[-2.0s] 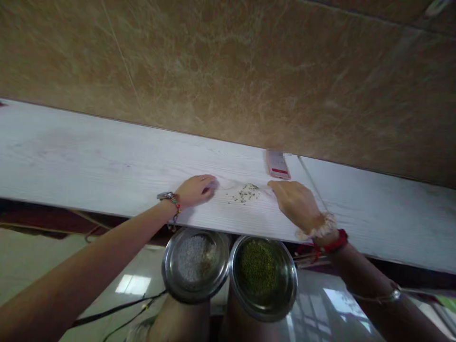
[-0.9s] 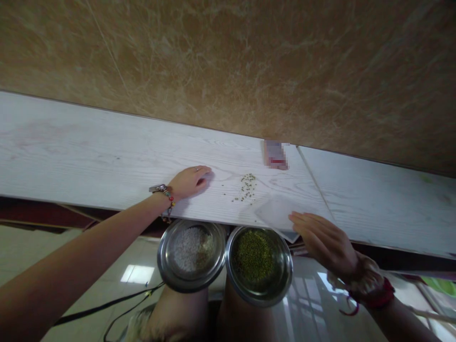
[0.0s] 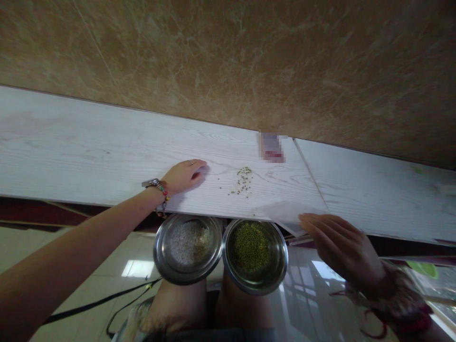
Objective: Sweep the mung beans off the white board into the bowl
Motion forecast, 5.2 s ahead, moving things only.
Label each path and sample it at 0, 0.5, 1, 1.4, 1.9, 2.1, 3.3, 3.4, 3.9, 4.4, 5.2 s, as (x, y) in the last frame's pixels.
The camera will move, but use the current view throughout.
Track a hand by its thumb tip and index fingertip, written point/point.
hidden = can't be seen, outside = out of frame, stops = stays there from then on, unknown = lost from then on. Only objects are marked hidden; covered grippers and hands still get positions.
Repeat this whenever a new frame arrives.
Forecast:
translucent white scraper sheet: (284, 217) (281, 227) (276, 226) (266, 201) (266, 200) (268, 198) (270, 202) (273, 213) (263, 209) (253, 185) (248, 186)
right hand: (314, 233)/(293, 226) (314, 245)/(290, 238) (307, 241)/(282, 234) (295, 209)/(276, 210) (294, 206)/(278, 208) (295, 203)/(278, 204) (298, 206)/(282, 209) (299, 216)/(283, 217) (290, 214)/(273, 217) (281, 188)/(267, 190) (270, 182)/(254, 188)

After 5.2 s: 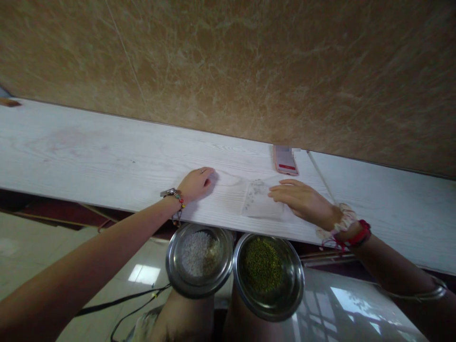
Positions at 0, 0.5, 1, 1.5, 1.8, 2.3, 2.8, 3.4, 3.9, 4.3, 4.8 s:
translucent white scraper sheet: (261, 199) (287, 202) (298, 227) (291, 249) (286, 226) (283, 224) (275, 215) (279, 220) (289, 230) (292, 233) (295, 239)
loose green mung beans: (252, 193) (263, 192) stops
right hand: (284, 196)/(268, 202) (318, 204)/(302, 204) (329, 239)/(309, 235) (329, 267)/(305, 262) (317, 237)/(301, 231) (309, 231)/(296, 225) (304, 224)/(287, 221) (305, 230)/(286, 225) (321, 251)/(299, 235) (330, 257)/(306, 249) (332, 257)/(310, 251)

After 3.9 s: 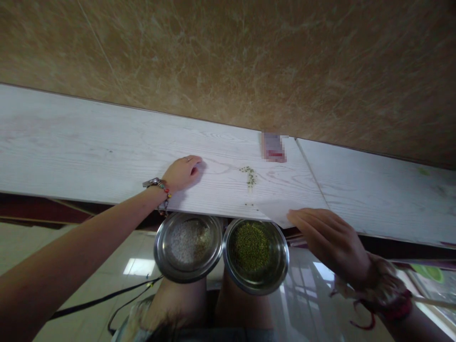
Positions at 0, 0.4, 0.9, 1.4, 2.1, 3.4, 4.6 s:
translucent white scraper sheet: (275, 213) (277, 215) (280, 221) (275, 208) (271, 206) (249, 207) (265, 184)
right hand: (303, 229)/(284, 216) (311, 234)/(290, 228) (313, 233)/(293, 230) (304, 219)/(286, 214) (298, 217)/(281, 214) (269, 213)/(256, 209) (282, 191)/(271, 190)

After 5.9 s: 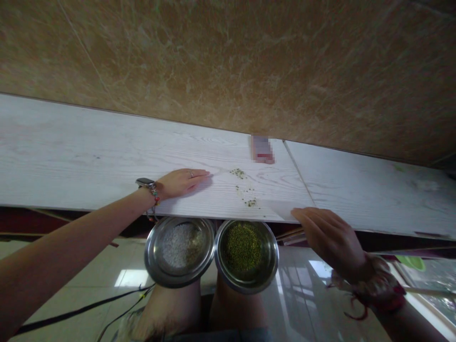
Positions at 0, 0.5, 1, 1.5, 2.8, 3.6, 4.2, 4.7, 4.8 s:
translucent white scraper sheet: (278, 210) (274, 220) (270, 201) (262, 202) (268, 218) (265, 216) (270, 214) (270, 203) (266, 203)
left hand: (197, 184)/(208, 180) (209, 192)/(212, 183) stops
right hand: (306, 223)/(290, 218) (302, 235)/(284, 230) (296, 206)/(280, 204) (289, 205)/(272, 207) (298, 227)/(279, 227) (290, 223)/(277, 222) (302, 221)/(280, 220) (295, 205)/(279, 202) (293, 205)/(277, 203)

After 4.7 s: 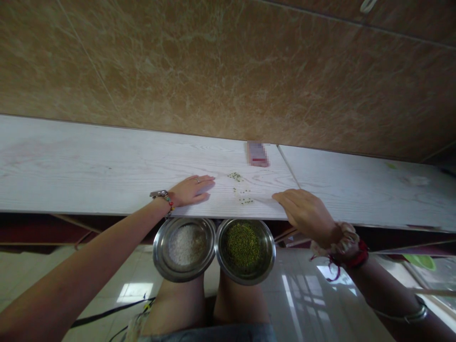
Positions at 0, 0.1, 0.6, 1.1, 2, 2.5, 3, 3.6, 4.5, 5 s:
translucent white scraper sheet: (263, 200) (260, 201) (266, 204) (268, 211) (250, 179) (236, 175) (249, 195) (251, 200) (253, 209) (261, 209)
loose green mung beans: (240, 188) (240, 188) (240, 188) (240, 188) (234, 178) (235, 179) (236, 185) stops
right hand: (285, 201)/(271, 200) (284, 201)/(270, 200) (294, 206)/(274, 205) (295, 216)/(275, 216) (265, 183)/(254, 182) (251, 170)/(242, 173) (269, 192)/(258, 193) (274, 201)/(261, 201) (276, 218)/(264, 216) (285, 217)/(268, 213)

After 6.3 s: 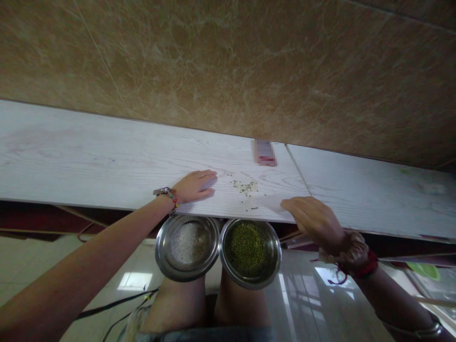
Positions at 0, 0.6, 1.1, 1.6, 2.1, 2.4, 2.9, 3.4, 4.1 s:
translucent white scraper sheet: (271, 202) (271, 211) (264, 217) (261, 216) (259, 216) (257, 225) (277, 194) (273, 224) (256, 203)
right hand: (297, 209)/(278, 208) (297, 219)/(281, 219) (288, 226)/(275, 227) (285, 226)/(273, 226) (281, 226)/(269, 224) (279, 233)/(266, 233) (297, 193)/(285, 192) (301, 233)/(284, 235) (280, 205)/(265, 205)

